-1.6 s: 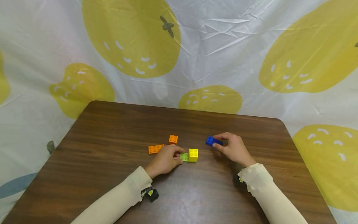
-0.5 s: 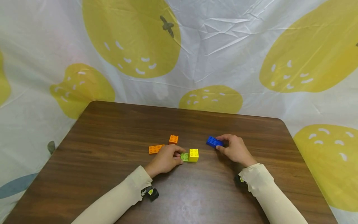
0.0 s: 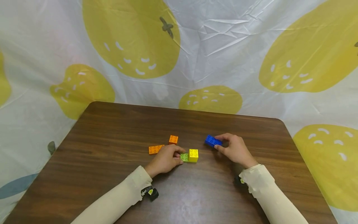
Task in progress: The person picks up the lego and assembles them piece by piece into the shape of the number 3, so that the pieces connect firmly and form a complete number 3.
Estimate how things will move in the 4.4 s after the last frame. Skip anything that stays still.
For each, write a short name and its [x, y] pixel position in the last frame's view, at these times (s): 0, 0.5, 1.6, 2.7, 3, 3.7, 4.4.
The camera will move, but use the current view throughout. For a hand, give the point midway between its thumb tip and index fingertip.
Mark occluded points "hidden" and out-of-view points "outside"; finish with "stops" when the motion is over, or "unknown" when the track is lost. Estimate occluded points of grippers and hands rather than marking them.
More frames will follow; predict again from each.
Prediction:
blue rectangular lego brick: [213, 142] [210, 142] [200, 146] [192, 151] stops
right hand: [215, 140] [211, 141] [202, 145] [194, 149] stops

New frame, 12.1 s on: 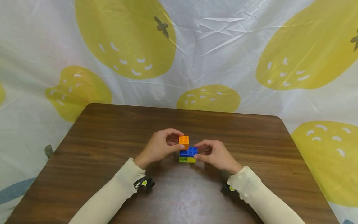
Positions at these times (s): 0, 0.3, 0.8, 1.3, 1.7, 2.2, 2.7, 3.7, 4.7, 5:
orange square lego brick: [184, 142] [189, 144] [193, 146] stops
left hand: [186, 140] [190, 142] [195, 143] [195, 144] [195, 145] [195, 145] [196, 146] [195, 145] [187, 141] [182, 141]

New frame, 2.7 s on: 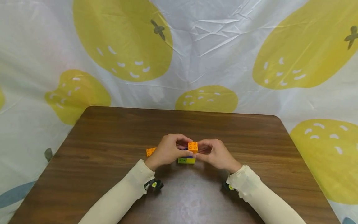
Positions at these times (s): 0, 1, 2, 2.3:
left hand: [194, 146] [193, 146] [186, 141] [181, 141]

